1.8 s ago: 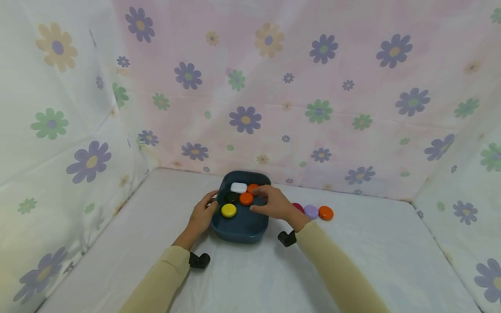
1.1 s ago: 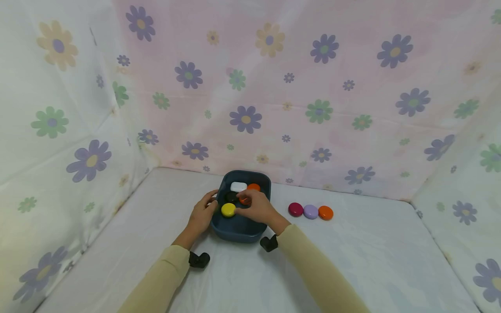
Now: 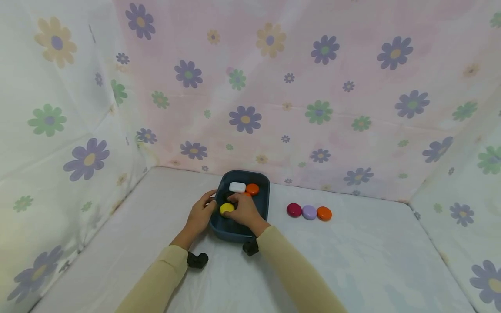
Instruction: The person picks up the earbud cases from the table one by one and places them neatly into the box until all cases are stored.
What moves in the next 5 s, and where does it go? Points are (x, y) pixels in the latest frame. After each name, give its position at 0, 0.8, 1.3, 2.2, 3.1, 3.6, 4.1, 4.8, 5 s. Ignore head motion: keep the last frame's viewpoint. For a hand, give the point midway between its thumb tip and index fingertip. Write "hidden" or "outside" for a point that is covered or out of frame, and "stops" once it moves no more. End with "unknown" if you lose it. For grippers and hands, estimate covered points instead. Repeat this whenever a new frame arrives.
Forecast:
yellow round earbud case: (227, 210) (227, 209) (228, 209) (227, 204) (241, 200) (254, 198) (270, 195) (293, 191) (298, 191)
right hand: (220, 206) (222, 209) (222, 209) (221, 202) (235, 199) (248, 197) (265, 194) (287, 190) (293, 191)

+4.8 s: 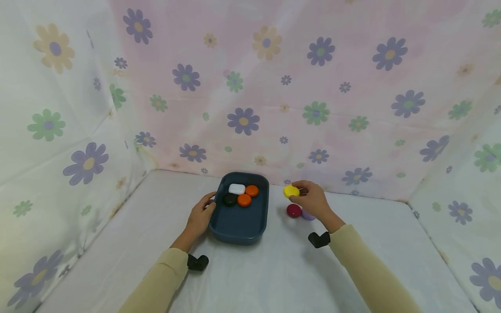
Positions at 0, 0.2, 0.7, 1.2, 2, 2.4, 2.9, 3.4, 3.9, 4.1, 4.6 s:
yellow round earbud case: (291, 191) (297, 192) (312, 193) (324, 199) (338, 208) (338, 212) stops
right hand: (286, 191) (292, 191) (306, 194) (319, 197) (332, 208) (333, 212) (333, 213) (328, 207) (306, 199) (297, 195) (273, 190)

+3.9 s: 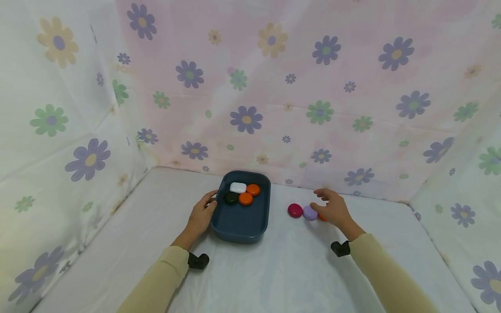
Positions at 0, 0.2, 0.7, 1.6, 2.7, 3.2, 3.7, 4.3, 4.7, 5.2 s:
right hand: (308, 199) (299, 195) (275, 189) (249, 189) (236, 196) stops

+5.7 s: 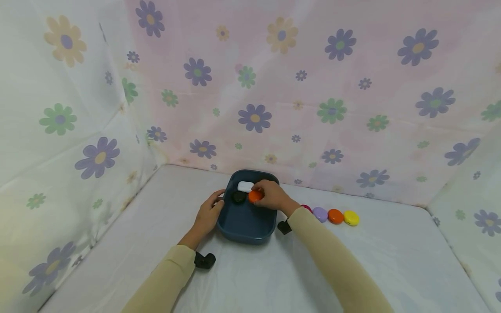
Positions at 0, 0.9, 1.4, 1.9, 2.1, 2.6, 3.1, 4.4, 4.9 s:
orange round earbud case: (256, 197) (271, 194) (286, 201) (297, 210) (299, 214) (303, 221) (303, 224) stops
right hand: (248, 197) (263, 194) (279, 202) (288, 210) (291, 215) (294, 221) (296, 225) (279, 199) (259, 190)

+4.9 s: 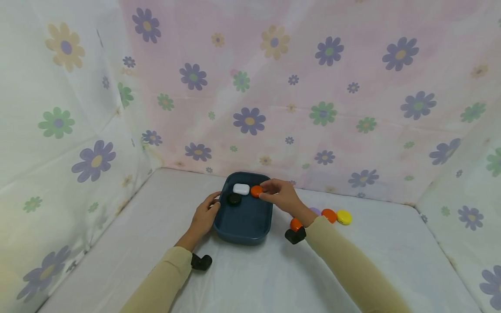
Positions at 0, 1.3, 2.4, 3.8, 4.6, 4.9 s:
black round earbud case: (234, 199) (234, 199) (235, 197) (235, 198) (236, 192) (238, 189)
right hand: (255, 191) (228, 186) (229, 196) (227, 199) (229, 193) (230, 190)

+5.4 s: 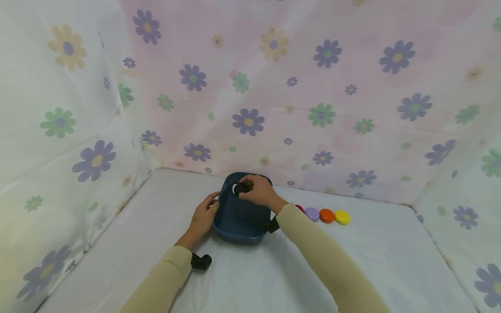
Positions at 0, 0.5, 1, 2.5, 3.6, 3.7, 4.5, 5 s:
black round earbud case: (242, 189) (252, 191) (267, 194) (311, 218) (313, 224) stops
right hand: (235, 189) (245, 191) (260, 194) (304, 219) (306, 226) (306, 226) (305, 227) (305, 218)

